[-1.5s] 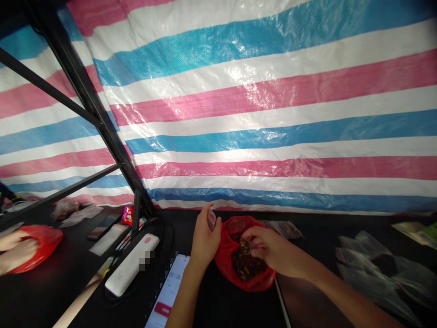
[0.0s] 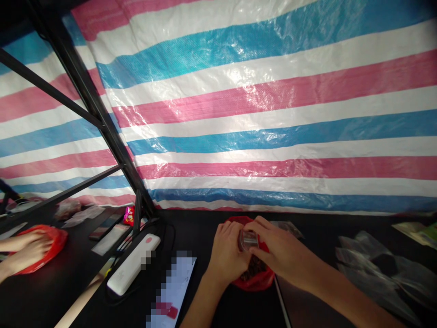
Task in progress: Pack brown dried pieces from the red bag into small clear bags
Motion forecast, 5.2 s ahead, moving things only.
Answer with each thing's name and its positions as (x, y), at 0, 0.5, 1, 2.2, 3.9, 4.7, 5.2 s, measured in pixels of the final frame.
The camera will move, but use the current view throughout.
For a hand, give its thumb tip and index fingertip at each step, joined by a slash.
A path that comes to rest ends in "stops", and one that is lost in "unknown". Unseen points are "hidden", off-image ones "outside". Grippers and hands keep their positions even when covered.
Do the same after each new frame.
small clear zip bag: (242, 242) (239, 242) (238, 239) (222, 228) (224, 232) (222, 231) (220, 231)
small clear scoop cup: (250, 240) (244, 238) (242, 235) (259, 224) (250, 246) (249, 243) (249, 240)
left hand: (246, 245)/(248, 237) (249, 239)/(249, 234) (246, 237)/(244, 230) (225, 224)/(224, 228) (237, 228)/(233, 233) (236, 226)/(232, 228) (234, 224)/(231, 226)
right hand: (255, 247)/(244, 236) (260, 244)/(234, 239) (251, 237)/(231, 225) (263, 225)/(252, 219) (254, 252)/(242, 244) (253, 249)/(242, 242) (252, 246)/(240, 238)

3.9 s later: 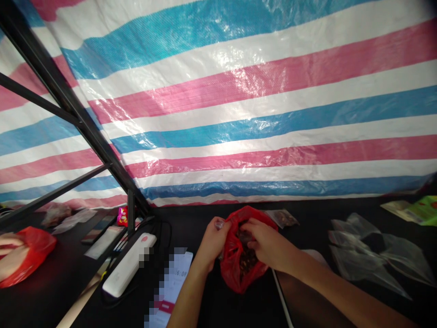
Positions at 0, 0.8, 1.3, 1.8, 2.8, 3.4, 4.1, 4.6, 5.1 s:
small clear zip bag: (219, 225) (218, 224) (215, 225) (210, 217) (233, 230) (232, 229) (207, 218) stops
small clear scoop cup: (246, 237) (246, 234) (245, 231) (243, 230) (237, 225) (236, 222) (252, 203) (257, 208) (269, 282)
left hand: (233, 220)/(229, 225) (232, 218)/(228, 221) (229, 217)/(227, 219) (222, 211)/(211, 207) (242, 230)/(241, 222) (243, 230)/(235, 212) (218, 210)/(214, 216) (223, 214)/(210, 206) (219, 214)/(213, 206)

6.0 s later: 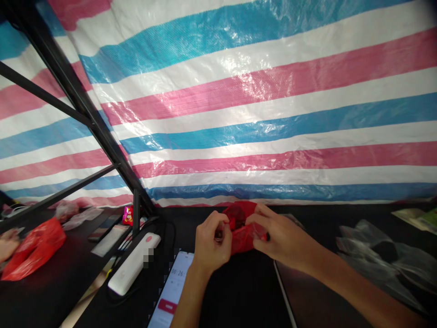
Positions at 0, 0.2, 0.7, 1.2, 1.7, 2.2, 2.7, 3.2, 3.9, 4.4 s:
red plastic bag: (242, 229) (244, 230) (243, 238) (243, 240) (247, 242) (250, 245) (251, 245) (248, 239) stops
small clear zip bag: (220, 234) (227, 233) (226, 235) (226, 237) (226, 239) (227, 244) (227, 245) (224, 238) (216, 219) (240, 234)
small clear scoop cup: (262, 234) (264, 229) (259, 234) (255, 237) (251, 241) (249, 243) (249, 242) (246, 237) (249, 217) (246, 227)
left hand: (227, 226)/(231, 226) (230, 227)/(235, 225) (233, 229)/(230, 231) (220, 235)/(220, 223) (233, 237)/(231, 222) (240, 235)/(237, 225) (240, 232)/(237, 224) (236, 223)/(232, 218) (225, 212)/(214, 199) (246, 238)/(241, 207)

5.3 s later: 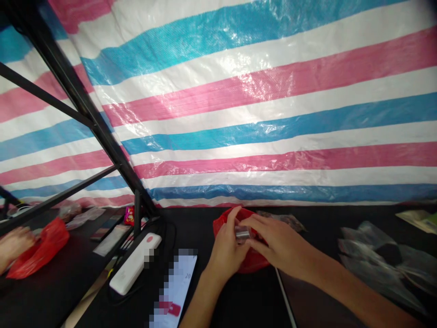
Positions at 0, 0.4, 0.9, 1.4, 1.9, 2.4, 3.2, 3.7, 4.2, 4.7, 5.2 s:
small clear zip bag: (240, 238) (237, 233) (237, 232) (229, 233) (235, 233) (256, 243) (320, 300) (323, 304) (323, 304) (312, 289) (265, 238)
small clear scoop cup: (243, 232) (245, 227) (243, 226) (248, 218) hidden hidden hidden hidden hidden hidden hidden
left hand: (248, 240)/(240, 207) (249, 235)/(238, 206) (250, 230)/(233, 205) (239, 223)/(222, 210) (240, 232)/(227, 219) (268, 241)/(258, 223) (276, 253)/(285, 259) (271, 249)/(279, 255) (269, 248)/(276, 256) (250, 235)/(257, 242) (218, 220)/(225, 223)
right hand: (250, 240)/(239, 231) (252, 233)/(241, 225) (251, 227)/(236, 219) (252, 222)/(242, 211) (250, 232)/(240, 227) (270, 235)/(265, 238) (306, 262)/(292, 260) (312, 239)/(299, 243) (316, 237)/(303, 241) (305, 291)/(298, 263) (264, 245)/(253, 225)

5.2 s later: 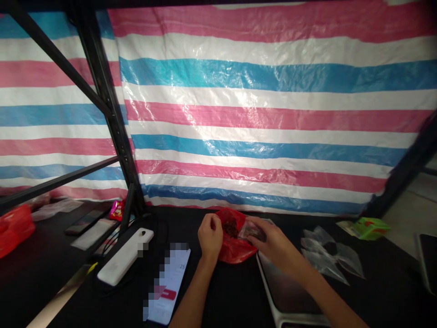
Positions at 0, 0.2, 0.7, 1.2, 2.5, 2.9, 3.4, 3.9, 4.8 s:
small clear zip bag: (253, 231) (243, 227) (279, 261) (287, 276) (287, 276) (287, 276) (291, 278) (246, 244) (217, 227)
small clear scoop cup: hidden hidden (242, 237) (242, 237) (242, 237) (242, 237) hidden hidden (236, 229)
left hand: (214, 217)/(219, 221) (215, 217)/(220, 221) (217, 218)/(223, 223) (221, 221)/(226, 225) (237, 281)/(244, 278) (232, 232)/(237, 228) (251, 248)/(259, 252) (258, 241)/(251, 236) (222, 227)/(220, 218)
right hand: (252, 237)/(244, 222) (244, 230)/(234, 218) (267, 254)/(261, 240) (293, 222)/(286, 225) (295, 232)/(289, 234) (288, 240)/(283, 246) (279, 253)/(276, 257) (259, 230)/(252, 229) (239, 233)/(233, 227)

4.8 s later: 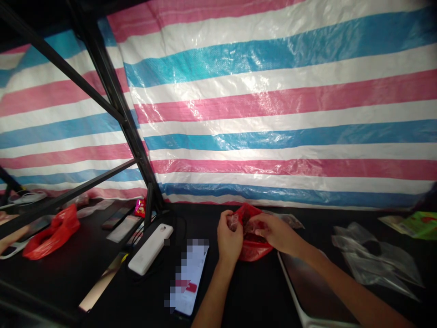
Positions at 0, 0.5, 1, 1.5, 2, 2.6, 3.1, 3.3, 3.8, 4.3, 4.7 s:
small clear zip bag: (234, 223) (245, 230) (236, 223) (288, 244) (309, 269) (309, 269) (308, 270) (305, 266) (281, 251) (273, 253) (277, 255)
left hand: (239, 223)/(236, 214) (253, 231)/(250, 221) (244, 217)/(240, 215) (249, 222)/(250, 215) (253, 226)/(254, 223) (257, 235)/(260, 232) (260, 238)/(265, 236) (273, 247)/(277, 245) (273, 237)/(275, 243) (272, 236)/(273, 242) (275, 241)/(277, 245)
right hand: (258, 230)/(250, 223) (258, 228)/(242, 220) (256, 226)/(249, 214) (287, 253)/(285, 241) (336, 226)/(327, 226) (334, 237)/(326, 236) (308, 252)/(300, 240) (294, 245)/(286, 238) (290, 240)/(282, 228) (289, 244)/(290, 253) (289, 244)/(289, 252)

